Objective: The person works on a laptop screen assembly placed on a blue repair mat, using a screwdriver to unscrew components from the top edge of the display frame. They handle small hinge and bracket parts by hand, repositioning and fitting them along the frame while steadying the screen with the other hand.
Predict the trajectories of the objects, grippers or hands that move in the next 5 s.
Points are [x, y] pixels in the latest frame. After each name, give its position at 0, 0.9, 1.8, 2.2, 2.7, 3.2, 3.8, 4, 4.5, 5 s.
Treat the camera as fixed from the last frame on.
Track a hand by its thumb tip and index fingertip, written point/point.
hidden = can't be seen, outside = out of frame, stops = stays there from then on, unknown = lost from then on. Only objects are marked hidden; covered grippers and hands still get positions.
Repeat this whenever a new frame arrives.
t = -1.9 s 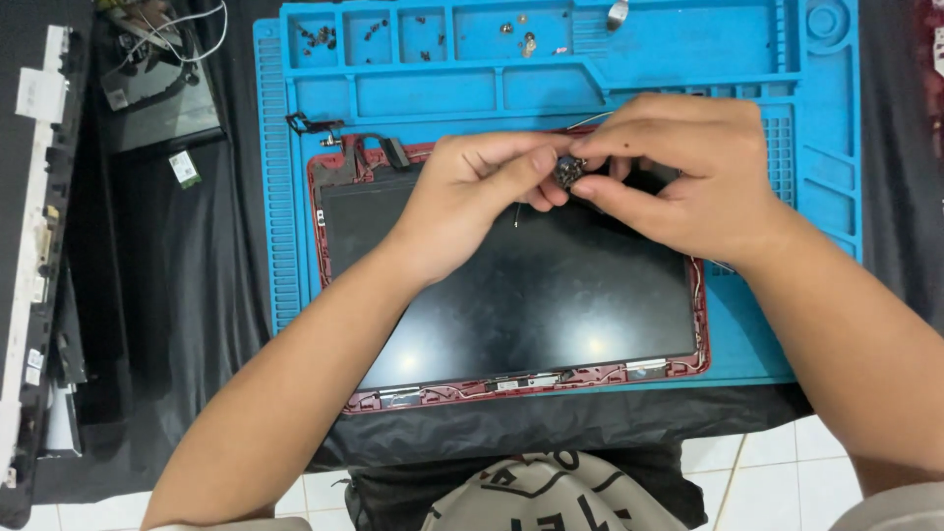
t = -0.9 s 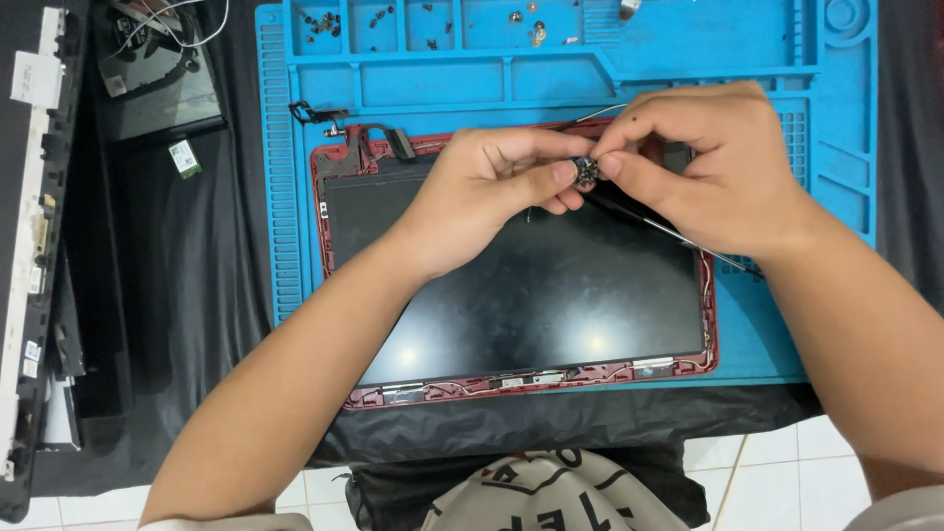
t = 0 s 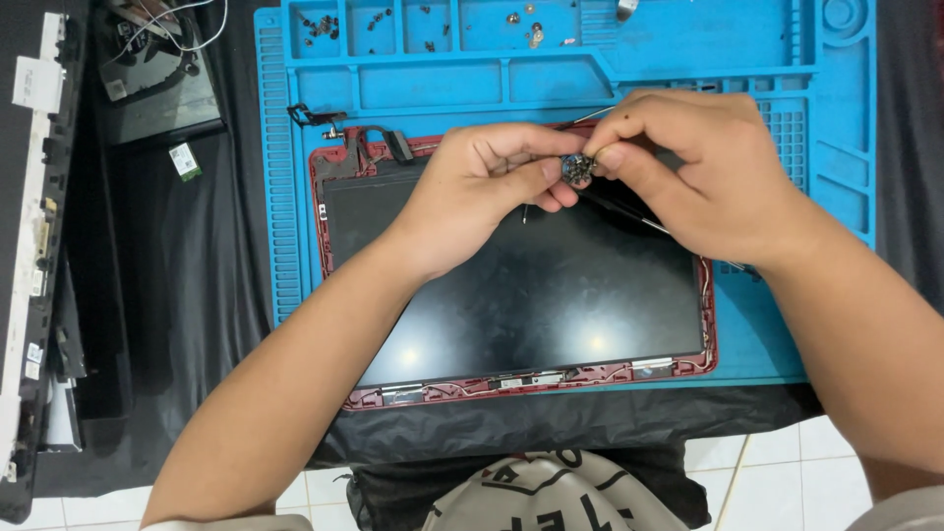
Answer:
small round blue magnet with screws: [577, 170] [585, 161] [581, 161] [581, 158] [582, 155] [584, 152] [577, 150] [575, 153] [576, 152] [568, 151]
left hand: [555, 166]/[586, 145] [560, 164]/[584, 146] [568, 177]/[595, 132] [566, 173]/[595, 131] [563, 164]/[596, 128] [558, 155]/[591, 125] [552, 143]/[594, 125] [550, 142]/[594, 129] [550, 143]/[591, 128] [543, 139]/[584, 133]

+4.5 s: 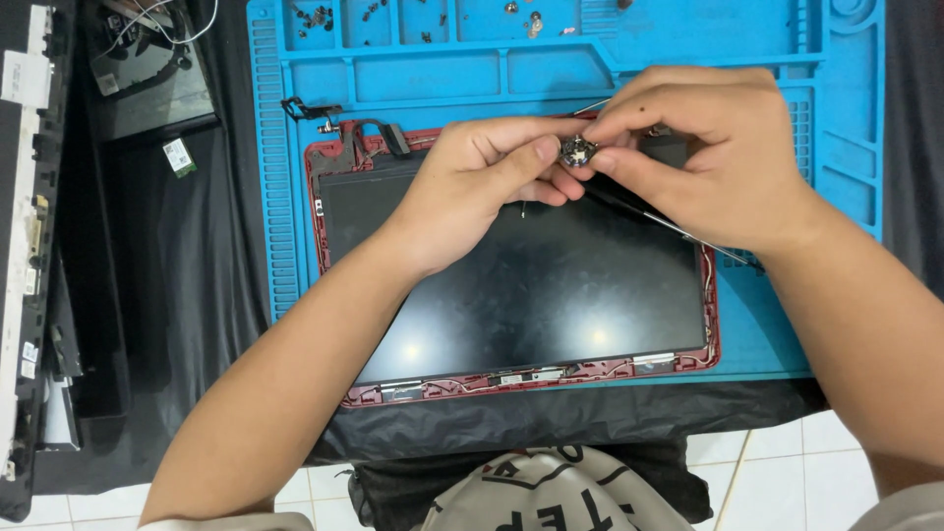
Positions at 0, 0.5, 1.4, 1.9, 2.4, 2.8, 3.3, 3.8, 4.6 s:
small round blue magnet with screws: [577, 150] [569, 149] [578, 157] [578, 160] [581, 168] [576, 179] [581, 177] [586, 184] [590, 180]
left hand: [551, 142]/[592, 126] [543, 137]/[585, 131] [556, 158]/[587, 125] [559, 164]/[584, 135] [563, 166]/[577, 154] [564, 171]/[572, 172] [564, 173]/[580, 159] [563, 192]/[580, 159] [563, 188]/[576, 168]
right hand: [594, 154]/[596, 133] [593, 161]/[597, 134] [593, 163]/[600, 134] [591, 166]/[597, 137] [599, 164]/[597, 143] [599, 169]/[599, 156] [602, 163]/[607, 160] [637, 144]/[631, 169] [631, 134]/[625, 157]

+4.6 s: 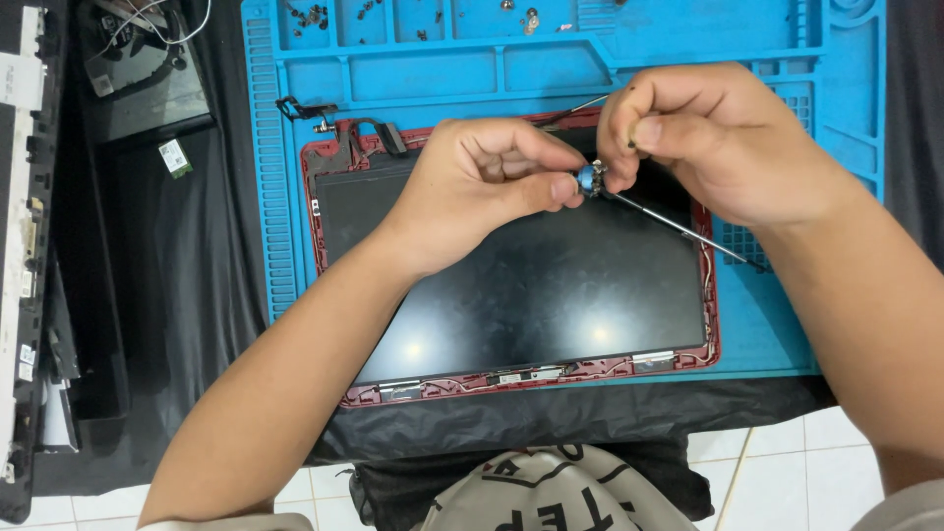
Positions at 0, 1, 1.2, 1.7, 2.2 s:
small round blue magnet with screws: [590, 178] [586, 230] stops
black-handled screwdriver: [631, 204] [639, 214] [640, 213] [641, 212] [644, 154]
tiny dark screw: [631, 143] hidden hidden [578, 183] hidden
left hand: [562, 186]/[575, 166] [583, 201]/[592, 186] [581, 203]/[586, 187] [571, 193]/[560, 179] [577, 199]/[564, 179]
right hand: [630, 131]/[625, 155] [596, 185]/[596, 201] [595, 192]/[592, 198] [579, 196]/[581, 178] [619, 145]/[596, 73]

